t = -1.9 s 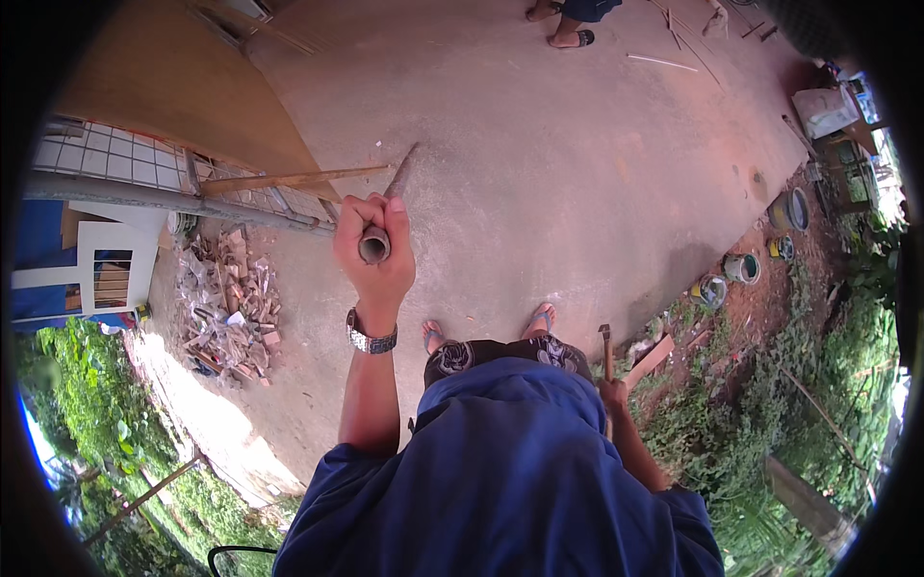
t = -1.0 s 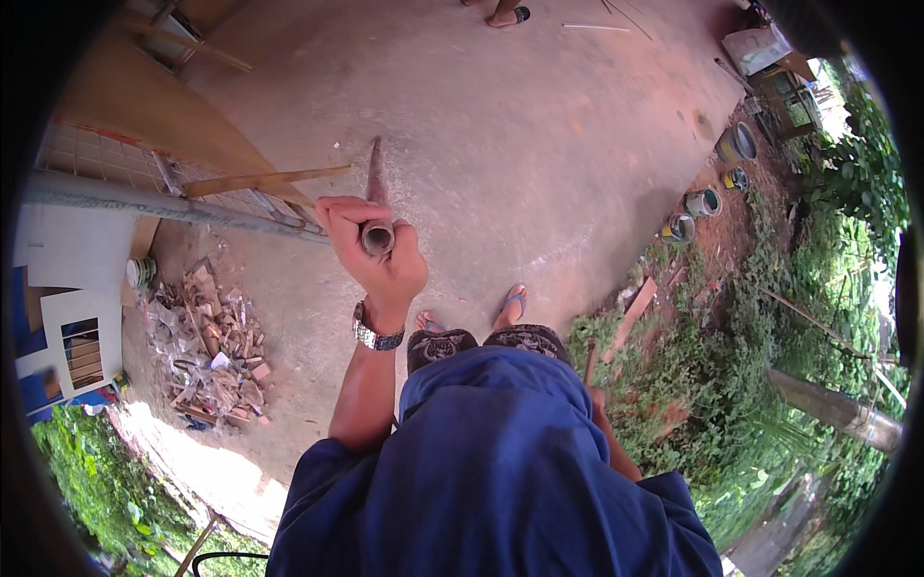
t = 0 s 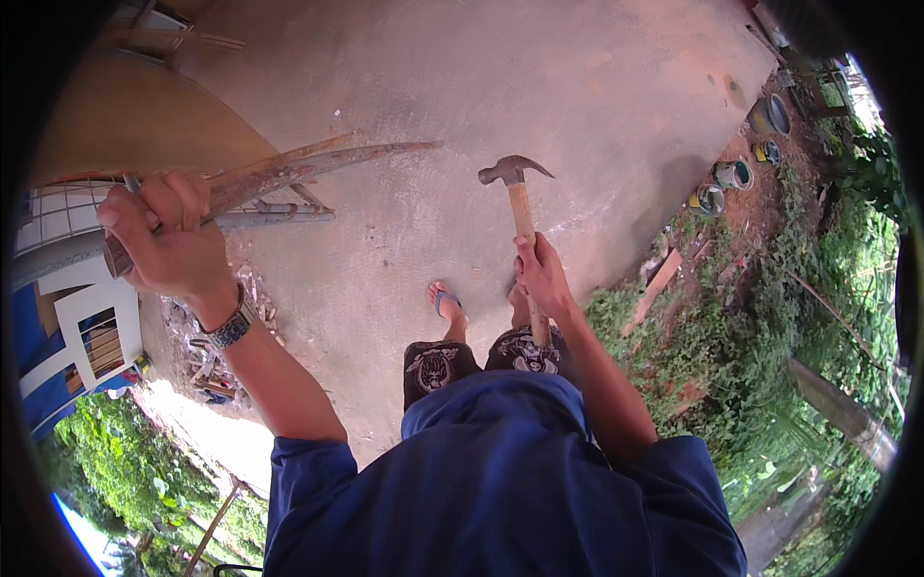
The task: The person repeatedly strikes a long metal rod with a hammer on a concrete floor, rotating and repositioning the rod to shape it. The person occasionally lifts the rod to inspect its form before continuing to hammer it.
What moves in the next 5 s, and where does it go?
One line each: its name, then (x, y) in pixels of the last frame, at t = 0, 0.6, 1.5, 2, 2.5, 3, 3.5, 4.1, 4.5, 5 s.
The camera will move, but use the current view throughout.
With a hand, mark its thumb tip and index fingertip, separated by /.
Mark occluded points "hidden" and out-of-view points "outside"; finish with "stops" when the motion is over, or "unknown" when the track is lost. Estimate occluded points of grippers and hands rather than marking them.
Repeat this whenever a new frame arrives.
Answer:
long rusty metal pipe: (303, 167) (290, 218) (304, 229) (299, 236) (295, 228) (284, 234) (315, 270) (388, 310) (422, 333) (380, 291)
claw hammer with wooden handle: (525, 231) (426, 218) (565, 84) (514, 119) (440, 195) (425, 170) (572, 275) (578, 361) (578, 404) (583, 368)
left hand: (124, 197)/(149, 229) (141, 328)/(149, 349) (163, 369)/(168, 385) (166, 351)/(179, 360) (163, 331)/(177, 348) (176, 329)/(177, 347) (326, 337)/(303, 356) (429, 393)/(396, 390) (459, 402)/(393, 387) (342, 324)/(305, 272)
right hand: (521, 236)/(514, 248) (422, 218)/(438, 232) (558, 86)/(536, 95) (512, 131)/(504, 146) (431, 195)/(439, 209) (412, 155)/(427, 170) (564, 274)/(566, 293) (566, 415)/(551, 427) (580, 394)/(561, 404) (580, 368)/(568, 382)

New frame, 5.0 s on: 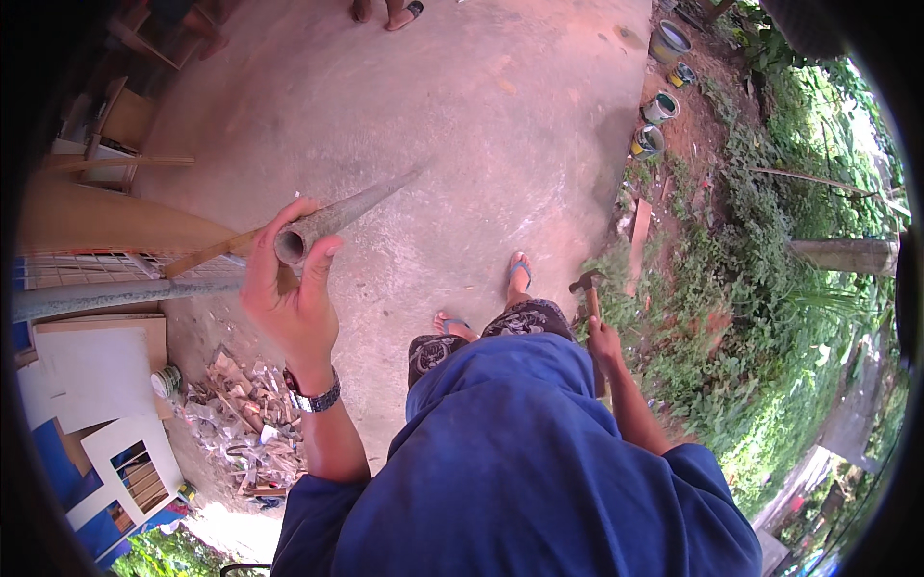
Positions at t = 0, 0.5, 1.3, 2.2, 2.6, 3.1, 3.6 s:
long rusty metal pipe: (361, 203) (377, 183) (448, 98) (487, 164) (437, 172) (402, 183) (402, 190)
claw hammer with wooden handle: (595, 317) (542, 246) (526, 7) (637, 81) (535, 147) (465, 125) (431, 140)
left hand: (338, 233)/(305, 210) (343, 219)/(312, 188) (409, 176)/(365, 157) (449, 238)/(436, 238) (424, 219)/(417, 219) (401, 220)/(392, 217) (404, 223)/(393, 214)
right hand: (592, 317)/(588, 337) (528, 267)/(533, 270) (454, 54)/(475, 28) (623, 73)/(625, 93) (535, 152)/(540, 163) (465, 127)/(471, 134) (432, 139)/(439, 145)

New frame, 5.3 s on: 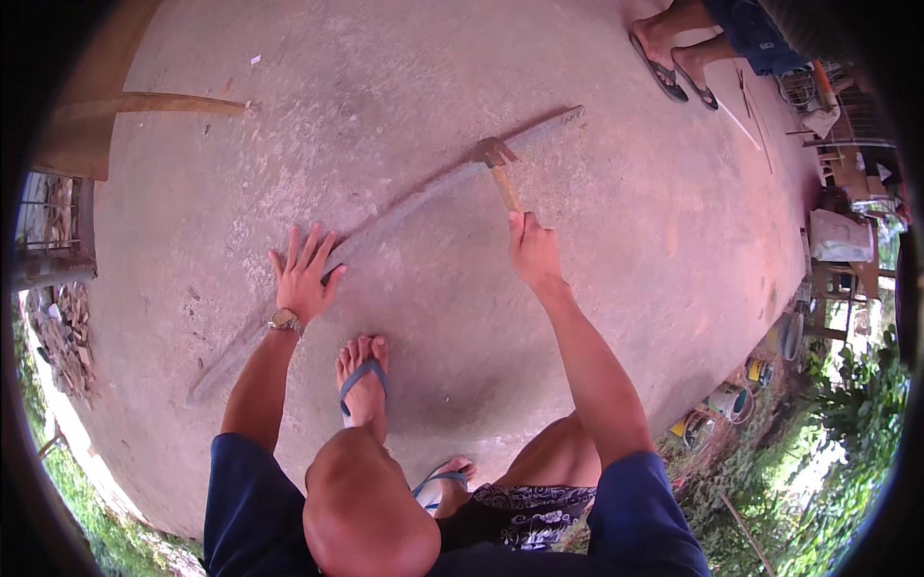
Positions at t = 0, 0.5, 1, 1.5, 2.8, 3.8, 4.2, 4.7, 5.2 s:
long rusty metal pipe: (375, 228) (378, 212) (375, 218) (372, 207) (372, 211) (370, 200) (355, 199) (455, 114) (609, 121)
claw hammer with wooden handle: (513, 208) (743, 164) (557, 191) (516, 204) (519, 187) (571, 289) (557, 325) (538, 326) (559, 338)
left hand: (340, 270)/(333, 234) (339, 258)/(328, 221) (343, 258)/(326, 218) (338, 253)/(320, 212) (332, 225)/(318, 196) (310, 265)/(291, 232) (259, 338)/(247, 336) (366, 188)/(361, 225) (602, 151)/(596, 162)
right hand: (524, 202)/(530, 215) (712, 185)/(645, 159) (554, 193)/(549, 209) (512, 202)/(516, 224) (520, 188)/(516, 204) (576, 290)/(552, 312) (564, 323)/(539, 348) (542, 325)/(516, 350) (560, 338)/(536, 361)

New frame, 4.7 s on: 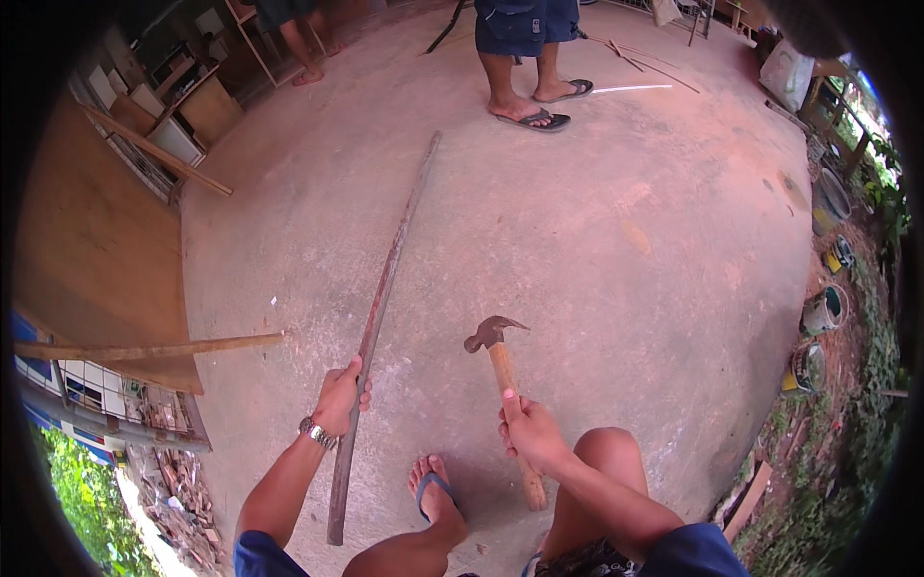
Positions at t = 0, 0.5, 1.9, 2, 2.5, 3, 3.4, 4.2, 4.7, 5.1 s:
long rusty metal pipe: (384, 288) (382, 258) (380, 233) (381, 232) (380, 227) (366, 232) (357, 280) (355, 293) stops
claw hammer with wooden handle: (508, 392) (524, 393) (494, 401) (495, 401) (497, 400) (501, 401) (510, 394) (481, 402) (395, 344) (384, 335)
left hand: (357, 358)/(367, 382) (385, 277)/(403, 279) (408, 251)/(429, 248) (410, 256)/(428, 251) (391, 255)/(412, 242) (389, 256)/(412, 253) (382, 356)/(398, 343) (376, 413)/(365, 408) (384, 405)/(356, 394) (386, 405)/(357, 392)
right hand: (507, 390)/(504, 419) (523, 391)/(517, 419) (488, 396)/(490, 422) (487, 396)/(490, 421) (490, 397)/(493, 420) (493, 395)/(496, 418) (506, 392)/(507, 417) (478, 414)/(485, 419) (395, 352)/(409, 352) (380, 342)/(394, 338)

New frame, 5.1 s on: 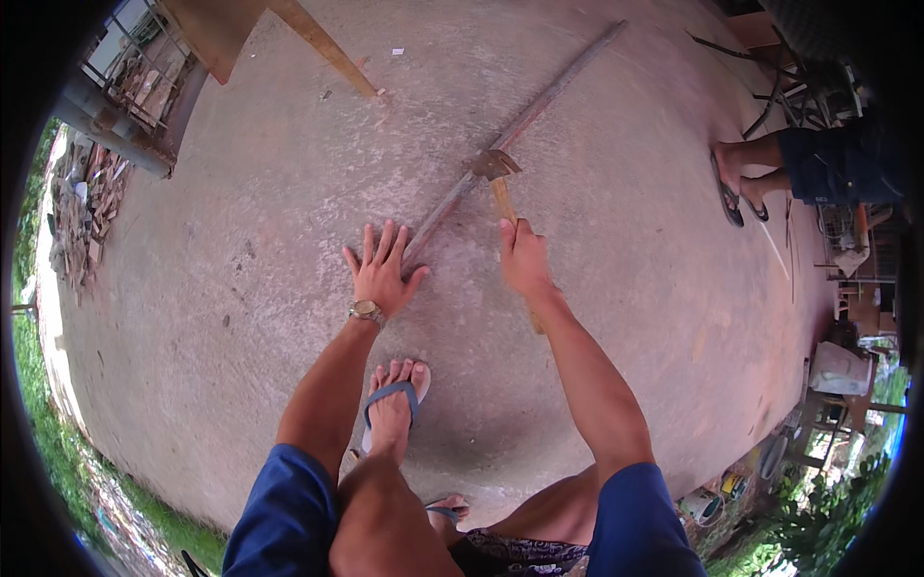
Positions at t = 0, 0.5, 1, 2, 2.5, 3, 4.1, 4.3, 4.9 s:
long rusty metal pipe: (505, 138) (512, 133) (504, 136) (496, 144) (492, 149) (478, 154) (476, 156) (480, 153) (483, 143)
claw hammer with wooden handle: (508, 216) (517, 209) (535, 199) (508, 225) (730, 175) (516, 206) (554, 132) (533, 188) (488, 217)
right hand: (502, 220)/(511, 228) (511, 201)/(525, 213) (526, 204)/(537, 220) (510, 209)/(521, 212) (742, 157)/(670, 143) (503, 217)/(514, 224) (538, 152)/(537, 171) (500, 183)/(509, 195) (490, 209)/(504, 216)

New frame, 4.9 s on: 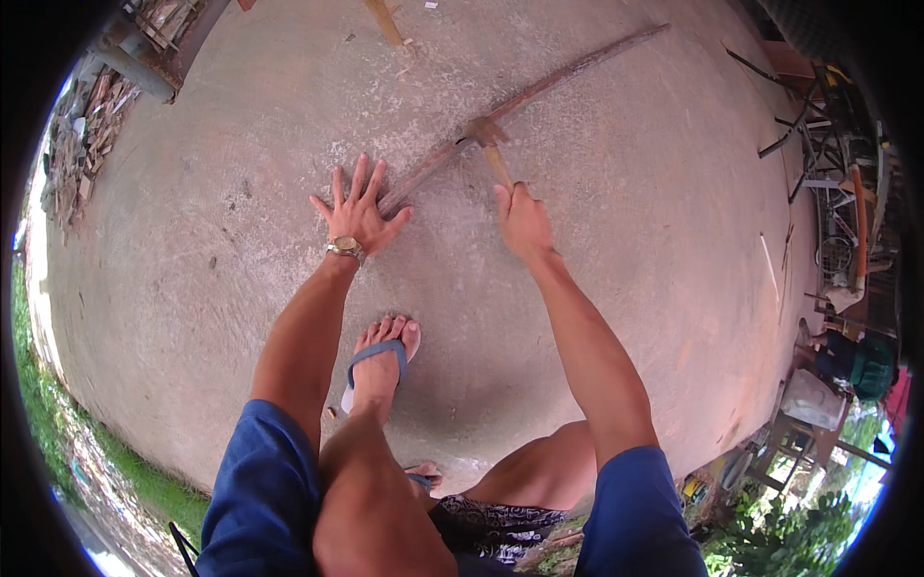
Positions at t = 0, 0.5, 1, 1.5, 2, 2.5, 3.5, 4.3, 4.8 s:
long rusty metal pipe: (507, 108) (501, 111) (501, 110) (502, 110) (513, 107) (657, 191) (809, 313) (590, 139) (475, 132)
claw hammer with wooden handle: (504, 182) (540, 160) (564, 166) (588, 151) (586, 315) (561, 371) (564, 392) (559, 388) (547, 366)
left hand: (407, 213)/(382, 165) (407, 216)/(382, 163) (406, 217)/(382, 162) (407, 216)/(381, 161) (402, 218)/(385, 207) (598, 277)/(602, 269) (797, 348)/(779, 350) (495, 235)/(474, 236) (330, 298)/(320, 289)
right hand: (509, 175)/(520, 184) (546, 146)/(545, 160) (528, 161)/(535, 174) (546, 147)/(545, 156) (585, 314)/(567, 339) (569, 363)/(548, 380) (573, 385)/(546, 400) (569, 382)/(542, 398) (553, 366)/(530, 385)

